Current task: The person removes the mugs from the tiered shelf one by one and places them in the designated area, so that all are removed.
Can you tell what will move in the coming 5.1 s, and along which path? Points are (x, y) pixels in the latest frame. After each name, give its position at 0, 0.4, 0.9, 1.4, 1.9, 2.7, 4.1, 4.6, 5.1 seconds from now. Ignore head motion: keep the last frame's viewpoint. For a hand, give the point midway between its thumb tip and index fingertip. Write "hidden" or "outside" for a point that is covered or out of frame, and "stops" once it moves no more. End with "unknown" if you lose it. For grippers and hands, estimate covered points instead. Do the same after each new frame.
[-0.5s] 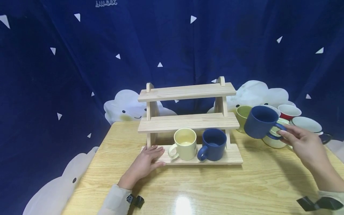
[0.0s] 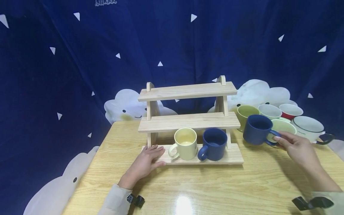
right hand: (276, 135) (274, 137) (272, 138) (271, 140) (273, 140) (270, 135) (213, 157) (202, 153) (204, 156)

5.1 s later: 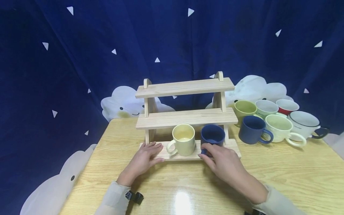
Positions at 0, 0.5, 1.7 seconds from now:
dark blue mug: (213, 138) (217, 141) (227, 145)
right hand: (202, 152) (220, 153) (247, 147)

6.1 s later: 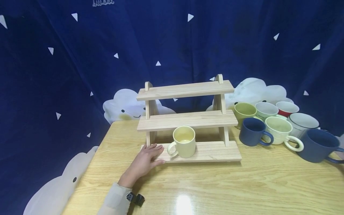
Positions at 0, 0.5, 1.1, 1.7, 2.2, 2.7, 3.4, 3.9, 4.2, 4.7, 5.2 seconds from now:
pale yellow mug: (184, 142) (184, 142) (184, 142) (184, 142) (184, 142) (184, 142) (184, 142) (184, 139) (187, 139) (192, 140) (194, 141)

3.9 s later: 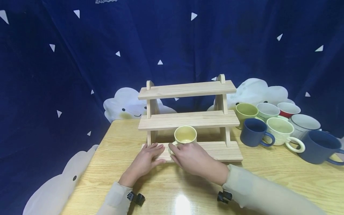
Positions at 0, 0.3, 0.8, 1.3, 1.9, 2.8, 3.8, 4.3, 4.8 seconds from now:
pale yellow mug: (185, 139) (188, 139) (193, 139) (196, 141) (198, 141) (227, 137) (275, 141) (299, 143) (298, 149)
right hand: (173, 152) (177, 155) (190, 156) (201, 152) (212, 150) (247, 144) (300, 150) (325, 156) (322, 158)

